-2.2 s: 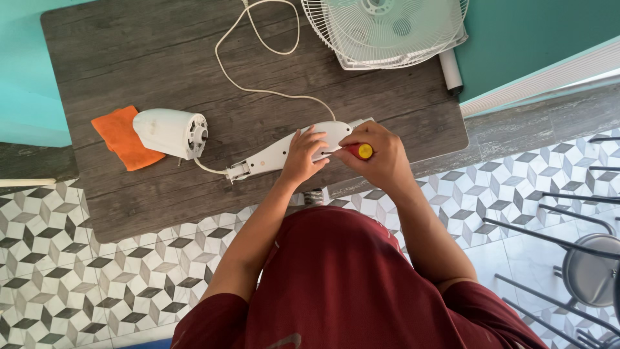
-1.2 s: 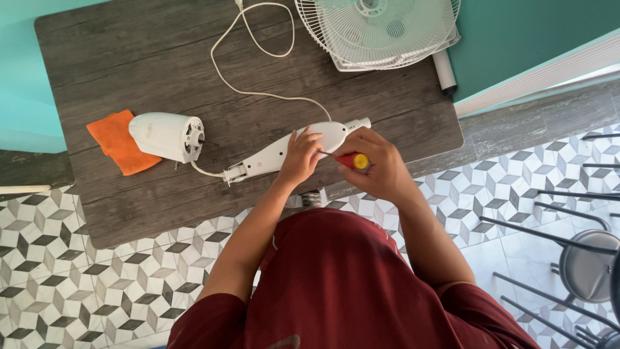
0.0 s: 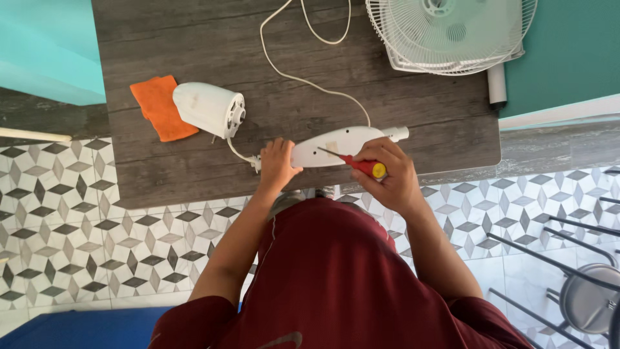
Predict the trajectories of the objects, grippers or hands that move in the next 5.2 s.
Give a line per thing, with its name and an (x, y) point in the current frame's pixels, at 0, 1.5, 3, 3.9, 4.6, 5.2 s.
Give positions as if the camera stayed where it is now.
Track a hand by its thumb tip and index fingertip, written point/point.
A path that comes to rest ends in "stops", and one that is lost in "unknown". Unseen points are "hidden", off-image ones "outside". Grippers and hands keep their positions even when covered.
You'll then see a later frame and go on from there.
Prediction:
red screwdriver with yellow cap: (357, 165) (338, 187) (308, 155) (314, 155) (311, 154) (307, 148)
left hand: (302, 168)/(293, 145) (306, 165)/(297, 146) (317, 149)/(319, 144) stops
right hand: (354, 171)/(357, 158) (337, 203)/(339, 193) (304, 156)/(303, 140) (324, 147)/(315, 144) (315, 138)/(312, 150) (305, 135)/(305, 139)

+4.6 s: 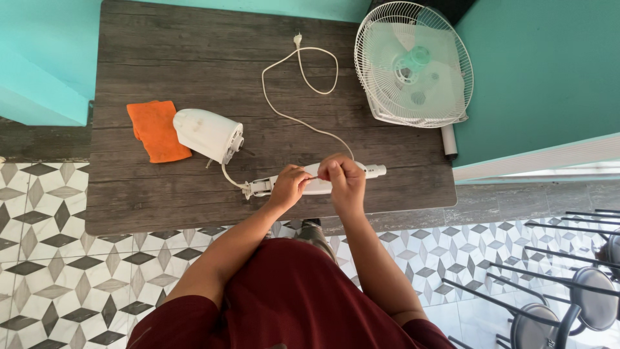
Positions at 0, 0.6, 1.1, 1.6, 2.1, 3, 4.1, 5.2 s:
red screwdriver with yellow cap: (323, 175) (321, 169) (324, 172) (332, 182) (329, 169) (330, 173) (339, 163) (333, 186)
white fan neck housing: (316, 180) (317, 182) (320, 186) (320, 182) (321, 184) (334, 178) (328, 177) (329, 175)
left hand: (309, 180)/(311, 177) (311, 182)/(309, 179) (313, 185)/(312, 179) (316, 185)/(314, 182) (317, 184)/(315, 180) (321, 182)/(318, 177) (319, 180)/(316, 174) (313, 183)/(315, 174)
right hand: (328, 162)/(324, 172) (322, 157)/(319, 162) (332, 150)/(319, 161) (316, 190)/(328, 188) (334, 153)/(329, 161) (326, 164)/(331, 179) (329, 157)/(328, 161) (320, 190)/(333, 198)

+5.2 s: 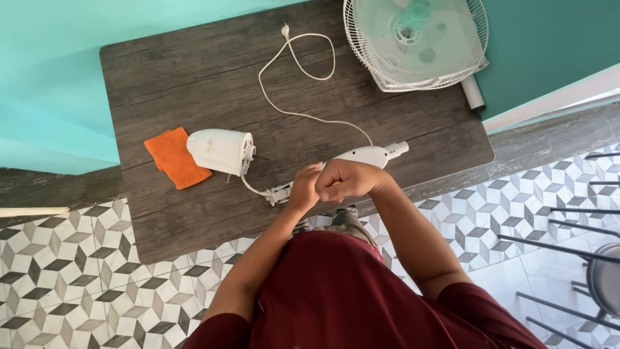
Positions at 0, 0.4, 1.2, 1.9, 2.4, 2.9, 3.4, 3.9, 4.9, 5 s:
red screwdriver with yellow cap: (334, 184) (332, 177) (333, 184) (329, 177) (329, 190) (338, 183) (337, 174) (358, 178) (369, 146) (372, 150)
white fan neck housing: (339, 171) (340, 174) (339, 175) (338, 176) (340, 175) (336, 177) (339, 176) (345, 174) (355, 168) (354, 169)
left hand: (325, 182)/(326, 173) (328, 181)/(327, 174) (327, 181)/(324, 176) (328, 180)/(324, 177) (324, 183)/(323, 175) (326, 183)/(326, 179) (325, 182)/(323, 176) (331, 184)/(327, 176) (345, 171)/(345, 168) (345, 170)/(344, 167)
right hand: (322, 191)/(337, 197) (333, 157)/(328, 167) (308, 189)/(322, 190) (328, 163)/(331, 161) (307, 202)/(326, 200) (325, 178)/(330, 169) (319, 185)/(325, 177) (343, 181)/(347, 181) (360, 143)/(365, 138) (362, 147)/(369, 144)

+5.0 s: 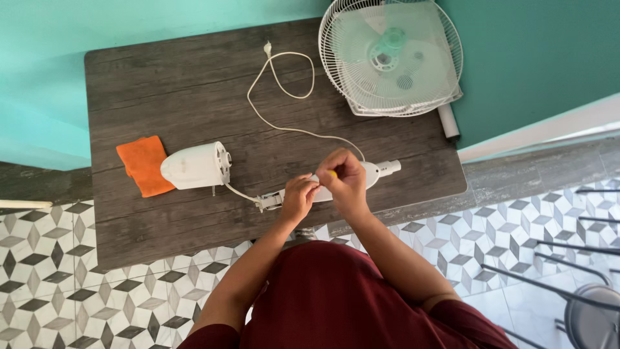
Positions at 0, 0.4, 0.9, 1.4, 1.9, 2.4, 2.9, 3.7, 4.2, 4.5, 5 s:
red screwdriver with yellow cap: (329, 176) (323, 179) (328, 188) (314, 196) (324, 183) (317, 178) (313, 209) (313, 202) (312, 198) stops
left hand: (318, 188)/(317, 185) (316, 189)/(312, 184) (318, 190)/(317, 185) (318, 191)/(315, 181) (317, 190)/(314, 181) (318, 189)/(310, 187) (319, 203)/(315, 188) (318, 195)/(316, 191) stops
right hand: (318, 173)/(327, 170) (313, 175)/(313, 171) (313, 206)/(328, 200) (298, 214)/(310, 208) (308, 185)/(309, 186) (315, 168)/(312, 167) (310, 224)/(311, 222) (295, 217)/(297, 201) (367, 339)/(349, 325) (397, 335)/(376, 326) (315, 213)/(328, 174)

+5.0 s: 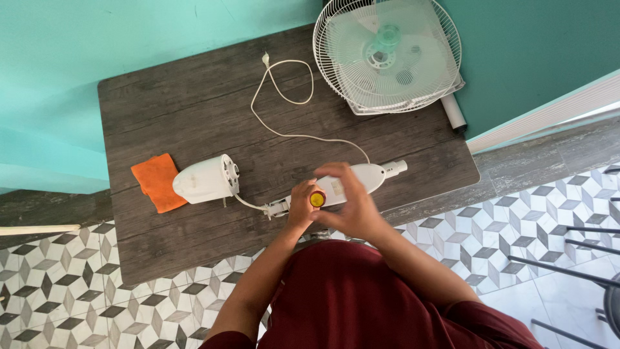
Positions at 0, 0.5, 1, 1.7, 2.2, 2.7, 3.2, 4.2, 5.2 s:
red screwdriver with yellow cap: (317, 199) (320, 209) (322, 201) (321, 205) (322, 202) (329, 194) (319, 203) (357, 161) (350, 189)
white fan neck housing: (337, 187) (341, 187) (341, 186) (343, 187) (340, 189) (341, 186) (341, 188) (341, 196) (351, 200)
left hand: (323, 194)/(321, 191) (330, 211)/(322, 190) (327, 196)/(323, 187) (328, 194)/(325, 191) (325, 194)/(324, 188) (326, 196)/(325, 183) (334, 199)/(330, 194) (308, 202)/(309, 185) (313, 226)/(304, 211)
right hand: (313, 216)/(322, 176) (306, 227)/(320, 224) (310, 208)/(318, 214) (299, 217)/(321, 213) (303, 225)/(307, 199) (316, 197)/(317, 200) (309, 213)/(302, 206) (384, 143)/(368, 148) (380, 161)/(382, 174)

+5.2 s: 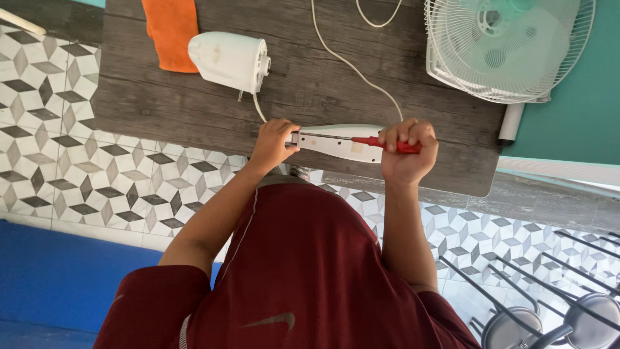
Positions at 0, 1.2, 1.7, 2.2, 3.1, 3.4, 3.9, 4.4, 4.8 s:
red screwdriver with yellow cap: (373, 142) (302, 157) (309, 138) (331, 143) (314, 126) (314, 143) (316, 121) (318, 128) (309, 140)
white fan neck housing: (351, 142) (347, 138) (348, 133) (356, 131) (362, 130) (359, 131) (366, 125) (362, 127) (360, 128)
left hand: (298, 149)/(297, 129) (301, 151)/(303, 123) (310, 138)/(322, 119) (314, 133)/(321, 129) (312, 130)/(320, 125) (311, 130)/(315, 127) (315, 125)/(317, 121) (313, 126)/(314, 122) (309, 129)/(315, 119)
right hand: (423, 131)/(416, 146) (288, 167)/(298, 162) (307, 141)/(310, 134) (316, 150)/(331, 154) (300, 120)/(301, 123) (285, 142)/(303, 147) (317, 108)/(309, 114) (305, 120)/(315, 112) (284, 141)/(303, 148)

